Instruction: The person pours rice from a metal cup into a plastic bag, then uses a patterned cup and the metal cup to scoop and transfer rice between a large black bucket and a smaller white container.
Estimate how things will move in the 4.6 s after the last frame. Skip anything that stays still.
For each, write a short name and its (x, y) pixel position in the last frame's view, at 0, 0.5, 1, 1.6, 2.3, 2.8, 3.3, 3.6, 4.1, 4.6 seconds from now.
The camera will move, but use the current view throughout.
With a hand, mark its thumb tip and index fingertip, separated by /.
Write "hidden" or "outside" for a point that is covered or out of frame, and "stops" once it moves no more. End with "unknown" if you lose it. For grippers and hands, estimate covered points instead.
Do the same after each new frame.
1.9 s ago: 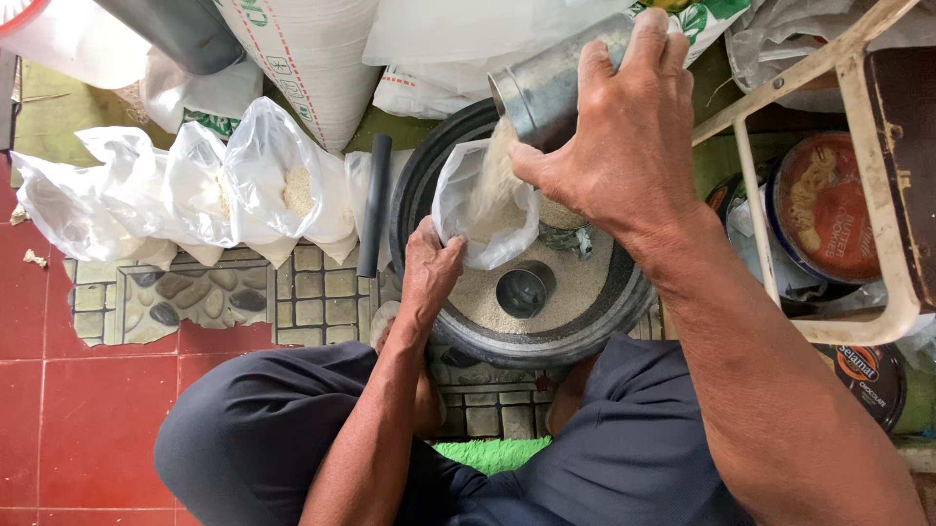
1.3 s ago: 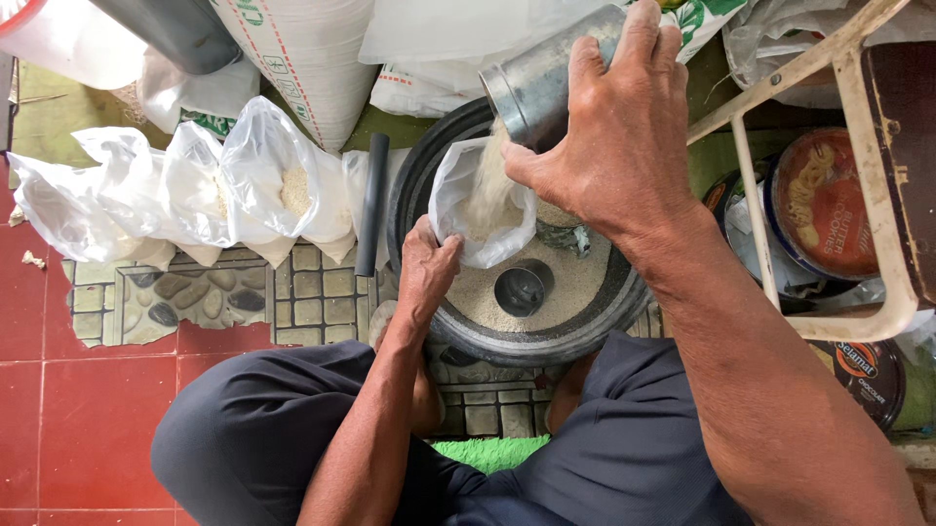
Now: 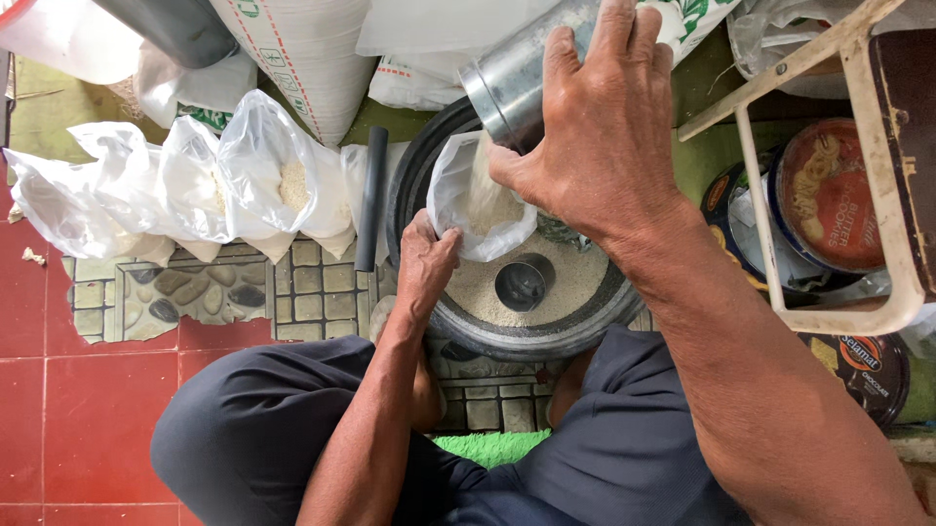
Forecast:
large metal cup: (534, 79) (536, 75) (537, 72) (530, 74) (521, 86) (520, 76) (586, 109) (619, 126) (604, 185) (444, 242)
clear plastic bag of rice: (481, 199) (480, 198) (480, 197) (480, 198) (477, 199) (477, 186) (444, 144) (465, 150) (469, 161) (454, 137)
left hand: (454, 232)/(454, 231) (454, 231)/(455, 231) (454, 231)/(452, 232) (455, 232)/(453, 232) (454, 228)/(454, 234) (448, 184)/(455, 209) (388, 135)/(396, 139) (420, 143)/(424, 161) (434, 176)/(444, 197) (392, 139)/(395, 145)
right hand: (490, 148)/(570, 39) (500, 139)/(577, 37) (510, 139)/(582, 32) (509, 146)/(574, 22) (502, 166)/(539, 40) (506, 148)/(553, 4) unknown

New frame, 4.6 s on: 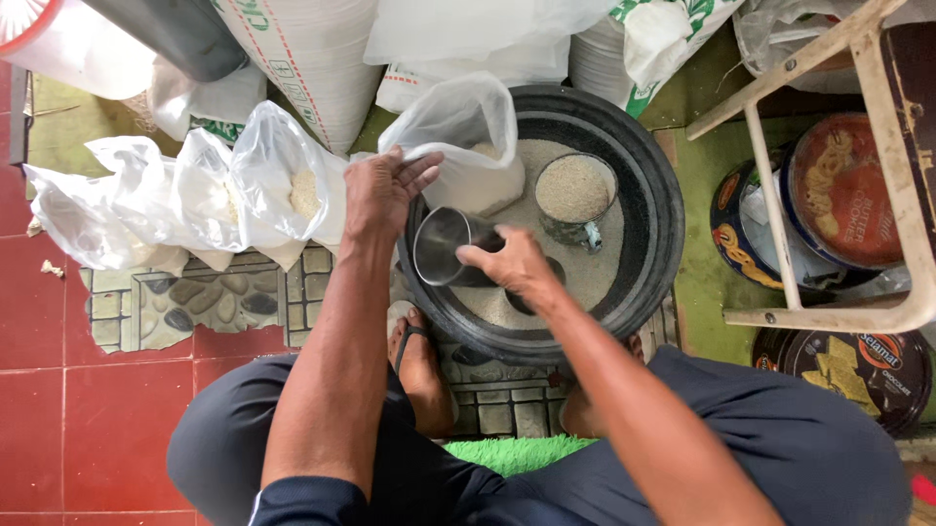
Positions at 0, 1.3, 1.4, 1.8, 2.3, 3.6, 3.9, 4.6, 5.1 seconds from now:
green and white patterned mug: (575, 197) (574, 197) (573, 200) (591, 188) (654, 201) (651, 220) (655, 224) (628, 232) (624, 231)
left hand: (400, 147)/(403, 153) (521, 287)/(509, 293) (518, 289)/(511, 292) (507, 292)/(502, 296) (517, 292)/(512, 301) (511, 289)/(506, 296) (446, 271)/(436, 265) (449, 268)/(418, 251) (450, 269)/(418, 250)
right hand: (456, 259)/(477, 253) (576, 226)/(577, 249) (578, 229)/(579, 245) (613, 199)/(629, 209) (675, 197)/(705, 215) (620, 228)/(666, 237) (623, 222)/(674, 239) (609, 247)/(652, 245) (603, 237)/(653, 243)

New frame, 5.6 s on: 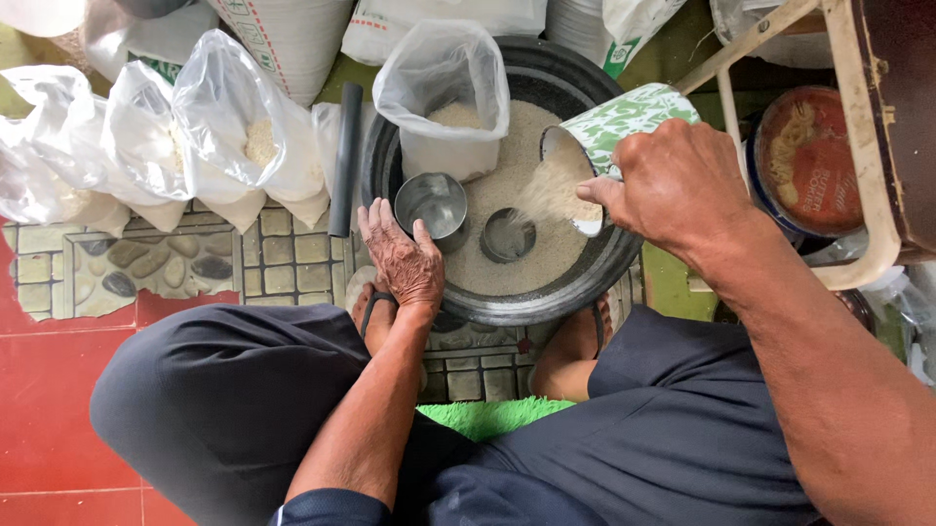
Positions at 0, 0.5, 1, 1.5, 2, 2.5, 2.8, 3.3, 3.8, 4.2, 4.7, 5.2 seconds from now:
green and white patterned mug: (614, 145) (617, 141) (618, 140) (627, 137) (621, 136) (617, 137) (628, 128) (625, 130) (620, 125) (635, 124) (622, 122) (624, 119)
right hand: (581, 178)/(636, 180) (584, 180)/(636, 178) (579, 189)/(635, 181) (579, 194)/(643, 172) (569, 200)/(643, 188) (561, 202)/(640, 194) (571, 196)/(631, 177) (566, 200)/(631, 191) (564, 201)/(628, 192) (574, 203)/(636, 191) (563, 208)/(623, 197) (562, 200)/(621, 185)

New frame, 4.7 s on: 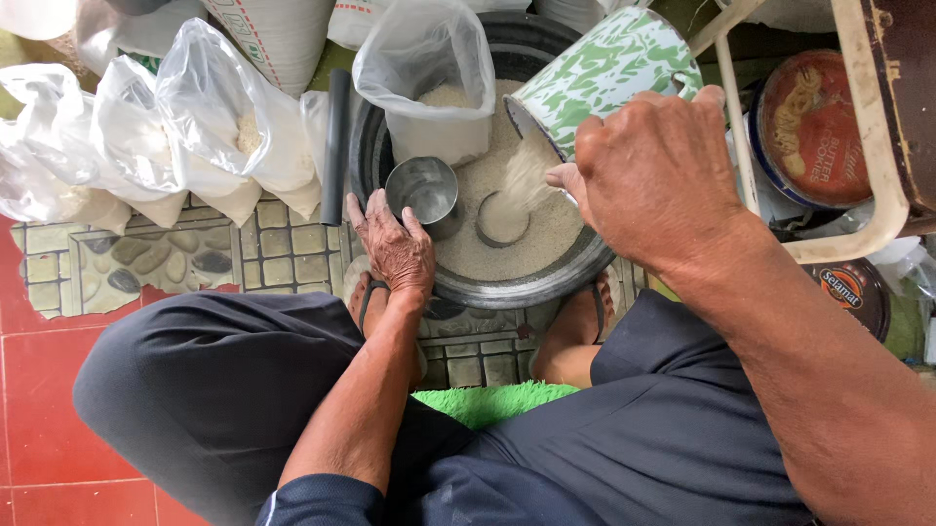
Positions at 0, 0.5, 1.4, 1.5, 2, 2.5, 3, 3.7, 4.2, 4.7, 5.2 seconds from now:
green and white patterned mug: (603, 85) (606, 82) (614, 85) (610, 86) (602, 92) (614, 92) (562, 132) (546, 122) stops
gray plastic pipe: (335, 148) (335, 148) (335, 148) (335, 148) (335, 148) (335, 148) (335, 148) (335, 145) (316, 164) (444, 226) (527, 186)
left hand: (403, 211)/(381, 193) (403, 212)/(381, 193) (402, 213)/(382, 193) (402, 213)/(382, 194) (403, 212)/(382, 193) (403, 212)/(382, 193) (406, 211)/(384, 189) (340, 206)/(315, 206) (324, 221)/(315, 229) (405, 266)/(396, 244) (463, 220)/(441, 194)
right hand: (547, 180)/(609, 165) (547, 172)/(607, 153) (552, 170)/(616, 159) (552, 173)/(611, 159) (547, 182)/(610, 165) (593, 121)/(652, 153) (599, 131)/(605, 148) (566, 137)/(571, 151) (593, 140)/(600, 140) (510, 179)/(490, 169) (540, 194)/(519, 181)

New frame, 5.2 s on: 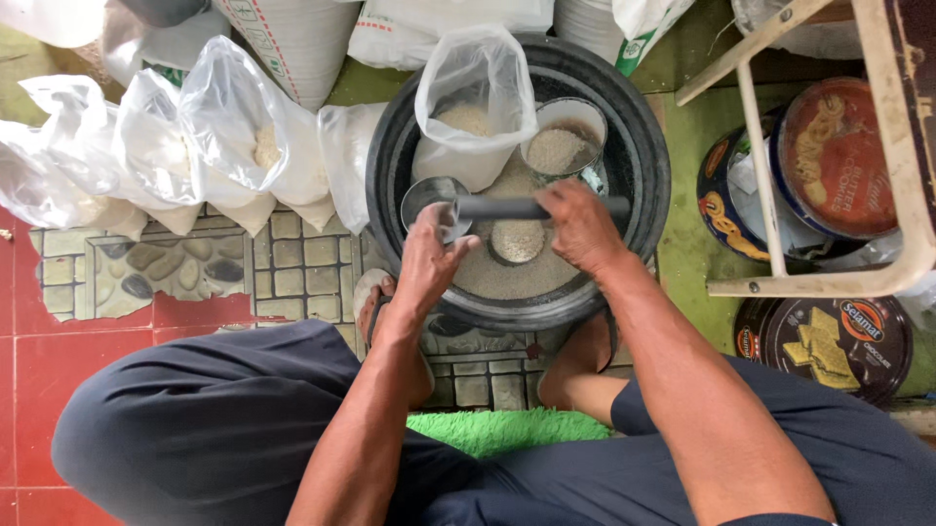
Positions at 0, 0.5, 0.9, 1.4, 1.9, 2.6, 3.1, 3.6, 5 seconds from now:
large metal cup: (433, 206) (427, 206) (421, 202) (402, 180) (418, 199) (444, 229) (423, 224) (423, 224) (471, 228)
small dark metal cup: (516, 240) (516, 240) (516, 240) (516, 240) (516, 240) (516, 240) (516, 240) (514, 233) (551, 219)
gray plastic pipe: (541, 207) (549, 206) (546, 208) (544, 219) (557, 223) (430, 181) (312, 159) (355, 151) (349, 171)
left hand: (476, 241)/(454, 214) (455, 239)/(448, 244) (455, 229)/(447, 238) (442, 207)/(432, 224) (455, 224)/(443, 234) (434, 235)/(441, 220) (331, 119)/(333, 140) (362, 190)/(353, 156) (455, 210)/(440, 218)
right hand: (554, 217)/(534, 203) (555, 225)/(548, 198) (545, 220)/(543, 203) (545, 229)/(540, 222) (555, 244)/(550, 215) (455, 218)/(459, 190) (400, 224)/(395, 200) (525, 256)/(539, 221) (554, 246)/(559, 194)

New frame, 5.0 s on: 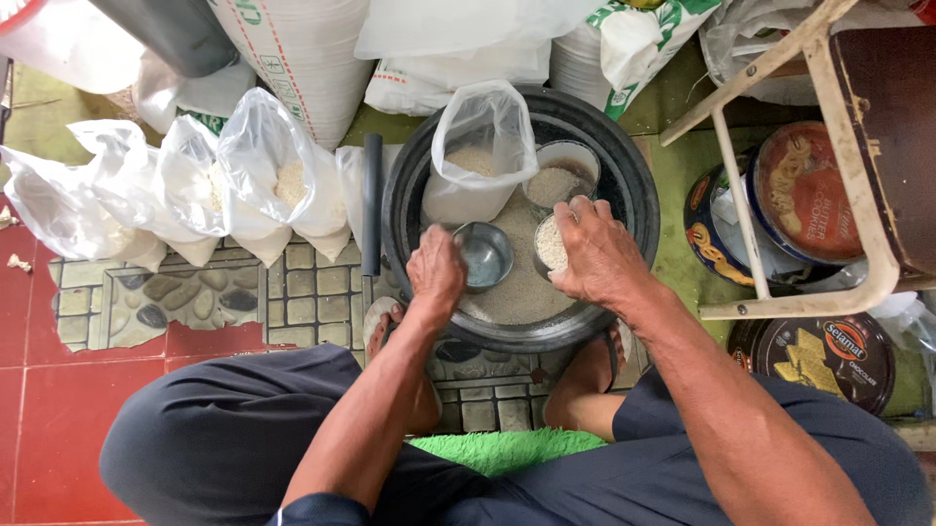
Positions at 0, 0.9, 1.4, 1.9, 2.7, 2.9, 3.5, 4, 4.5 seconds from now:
small dark metal cup: (556, 245) (546, 246) (551, 231) (536, 230) (533, 209) (530, 208) (530, 202) (529, 193) (536, 195)
left hand: (465, 240)/(450, 247) (526, 221)/(534, 233) (459, 245)/(449, 251) (457, 276)/(456, 278) (447, 261)/(447, 269) (445, 259)/(442, 268) (342, 205)/(342, 207) (390, 204)/(394, 203) (488, 205)/(475, 200)
right hand: (559, 270)/(563, 223) (550, 237)/(556, 221) (551, 230)/(584, 204) (533, 231)/(567, 198) (526, 214)/(557, 182) (524, 211)/(556, 180) (519, 203)/(555, 170) stops

